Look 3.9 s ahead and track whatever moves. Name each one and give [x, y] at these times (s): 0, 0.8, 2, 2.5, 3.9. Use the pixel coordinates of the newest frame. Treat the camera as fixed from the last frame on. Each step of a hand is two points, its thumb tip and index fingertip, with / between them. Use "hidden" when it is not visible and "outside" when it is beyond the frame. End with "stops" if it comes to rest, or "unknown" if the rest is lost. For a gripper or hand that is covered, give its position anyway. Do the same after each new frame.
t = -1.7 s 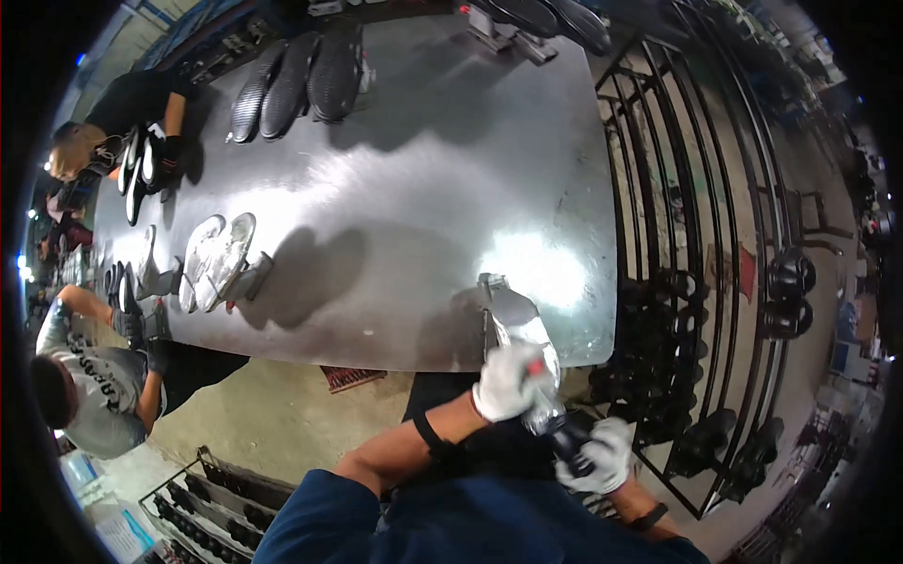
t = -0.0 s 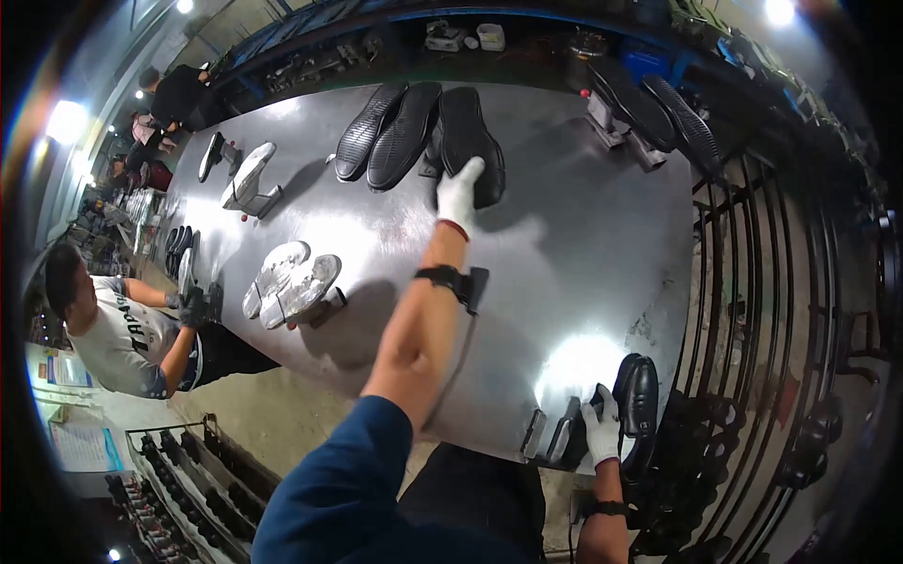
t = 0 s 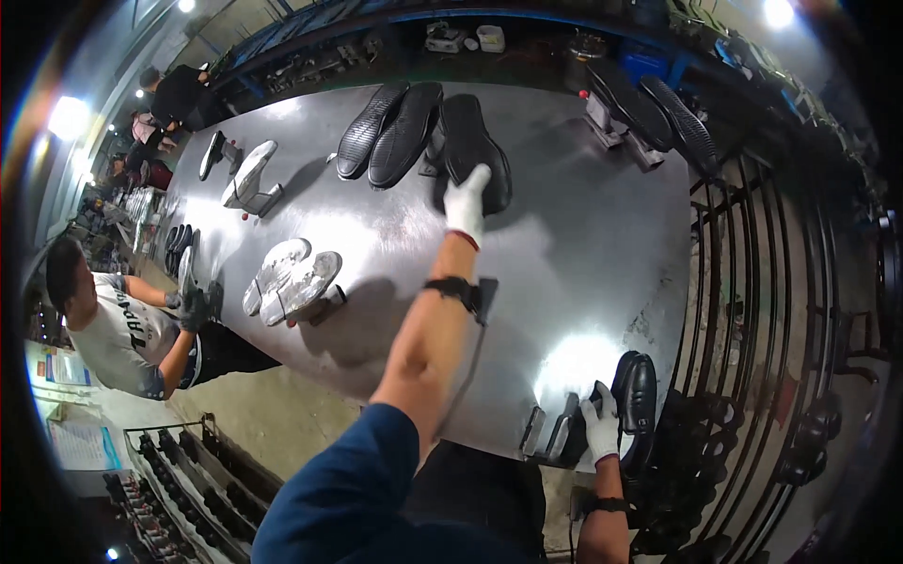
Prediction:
black leather shoe: [636, 400] [636, 400] [636, 400] [655, 363] hidden
black leather shoe: [474, 151] [562, 440] [586, 396] [622, 375] hidden
silver metal shoe last: hidden hidden [543, 443] [425, 255] hidden
left hand: [483, 167]/[475, 158] [553, 351]/[544, 344] [542, 419]/[545, 401] [388, 245]/[412, 234] [476, 264]/[479, 262]
right hand: [587, 405]/[601, 387] [543, 437]/[595, 402] [594, 435]/[615, 429] [633, 403]/[641, 398] [633, 431]/[618, 435]

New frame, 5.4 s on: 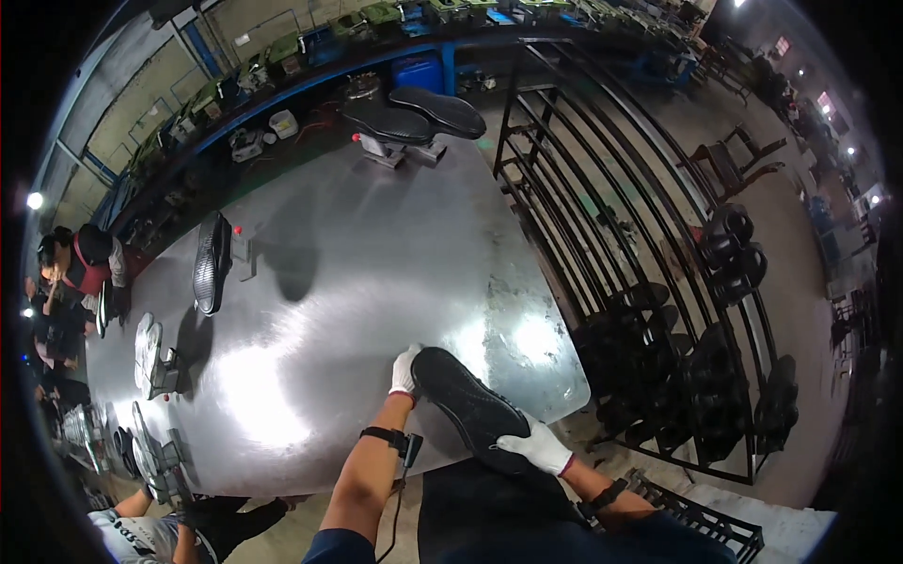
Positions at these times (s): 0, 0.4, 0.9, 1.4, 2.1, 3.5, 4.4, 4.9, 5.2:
black leather shoe: [473, 409] [481, 425] [582, 456] [488, 352] [488, 352] [488, 352] [488, 352] [540, 337] [566, 307]
black leather shoe: [212, 262] [212, 262] [212, 262] [212, 262] [212, 262] [477, 414] [538, 375] [498, 361] [517, 339]
silver metal shoe last: hidden hidden [503, 429] [485, 419] [190, 380] hidden hidden hidden hidden
silver metal shoe last: hidden hidden hidden hidden hidden hidden [492, 428] [500, 442] [480, 400]
left hand: [436, 352]/[433, 352] [442, 343]/[437, 342] [468, 385]/[461, 368] [462, 381]/[453, 366] [263, 360]/[243, 362] [458, 360]/[444, 360] [441, 337]/[439, 325] [472, 418]/[473, 402] [452, 393]/[456, 378]
right hand: [502, 441]/[503, 412] [455, 414]/[479, 355] [580, 481]/[594, 467] [516, 431]/[517, 407] [514, 378]/[513, 374] [487, 447]/[510, 400] [548, 418]/[587, 384] [535, 375]/[552, 359] [545, 356]/[550, 350]

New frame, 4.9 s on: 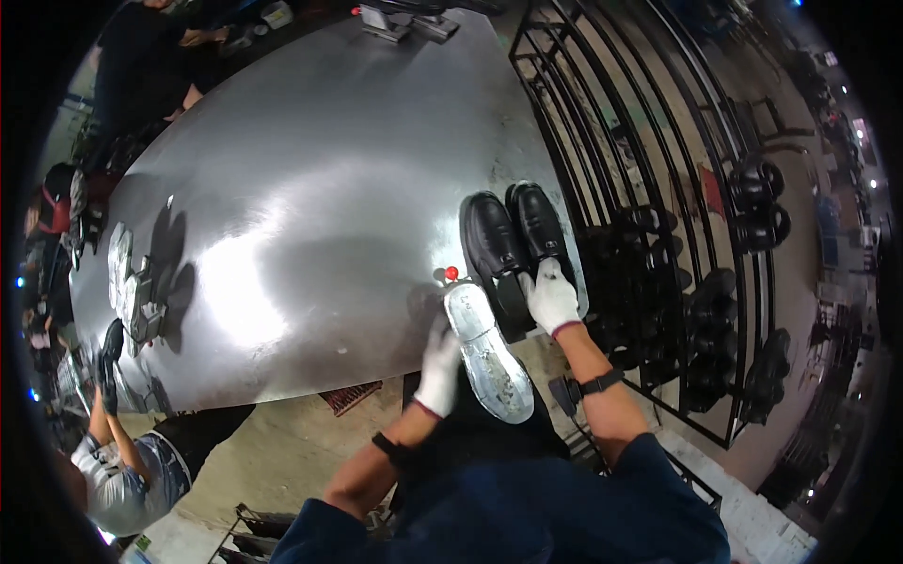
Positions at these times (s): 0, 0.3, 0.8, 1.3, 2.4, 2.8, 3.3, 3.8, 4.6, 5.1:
black leather shoe: [540, 237] [570, 209] [540, 215] [665, 249] hidden hidden hidden hidden hidden hidden
black leather shoe: [495, 257] [522, 234] [486, 244] [660, 220] hidden hidden hidden hidden hidden hidden
black leather shoe: outside outside outside outside outside [454, 35] [476, 214] [477, 325] [598, 371] [524, 255]
black leather shoe: outside outside outside outside outside outside [386, 26] [415, 94] stops
silver metal shoe last: [488, 352] [471, 302] [164, 333] hidden hidden hidden hidden hidden hidden hidden
left hand: [459, 321]/[460, 303] [438, 290]/[443, 274] [211, 328]/[219, 308] [344, 284]/[352, 285] [417, 214]/[396, 189] [381, 98]/[361, 102] [387, 53]/[391, 59] [446, 260]/[444, 257] [457, 268]/[447, 244] [464, 296]/[443, 269]
right hand: [529, 279]/[549, 264] [540, 260]/[545, 254] [538, 263]/[540, 257] [651, 244]/[649, 250] [462, 8]/[453, 21] [452, 64]/[441, 79] [485, 254]/[485, 242] [495, 373]/[501, 340] [588, 385]/[626, 371] [523, 352]/[526, 326]

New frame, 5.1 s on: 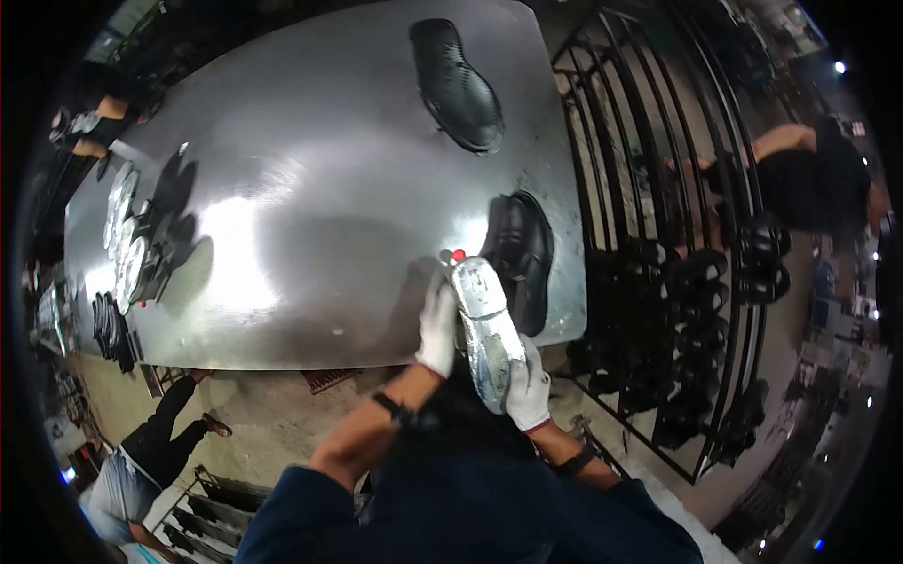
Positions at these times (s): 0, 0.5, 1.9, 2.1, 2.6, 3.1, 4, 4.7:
black leather shoe: [519, 261] [519, 261] [519, 261] [519, 261] [519, 261] [519, 261] [549, 203] [739, 184]
black leather shoe: [457, 87] [454, 83] [437, 324] [480, 322] [493, 368] [594, 292] [512, 207] [751, 153]
silver metal shoe last: [490, 333] [264, 257] hidden hidden hidden hidden hidden hidden
silver metal shoe last: hidden hidden hidden [434, 258] [469, 298] [477, 331] [449, 320] [444, 313]
left hand: [465, 297]/[449, 268] [239, 269]/[259, 243] [419, 226]/[421, 217] [431, 238]/[417, 215] [458, 284]/[454, 264] [447, 209]/[446, 196] [427, 295]/[454, 289] [420, 289]/[440, 272]
right hand: [516, 361]/[522, 336] [517, 114]/[533, 109] [417, 296]/[451, 237] [470, 342]/[513, 295] [467, 383]/[489, 349] [587, 322]/[648, 311] [534, 225]/[532, 230] [754, 150]/[746, 157]

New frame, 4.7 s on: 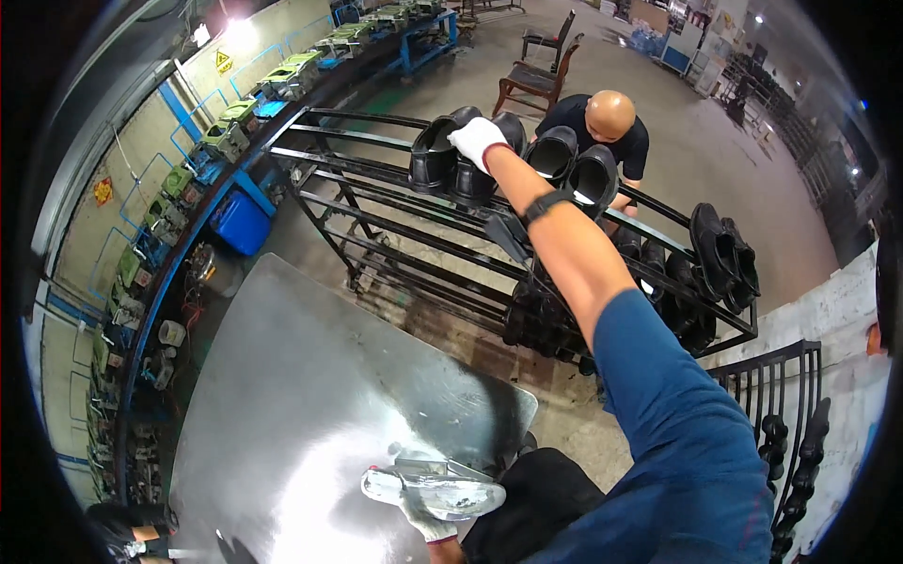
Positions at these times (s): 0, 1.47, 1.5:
silver metal shoe last: [432, 491] [343, 553] [339, 563]
left hand: [396, 498]/[407, 470] outside/[330, 557] outside
right hand: [452, 132]/[461, 139] [494, 427]/[498, 418] [495, 424]/[500, 415]

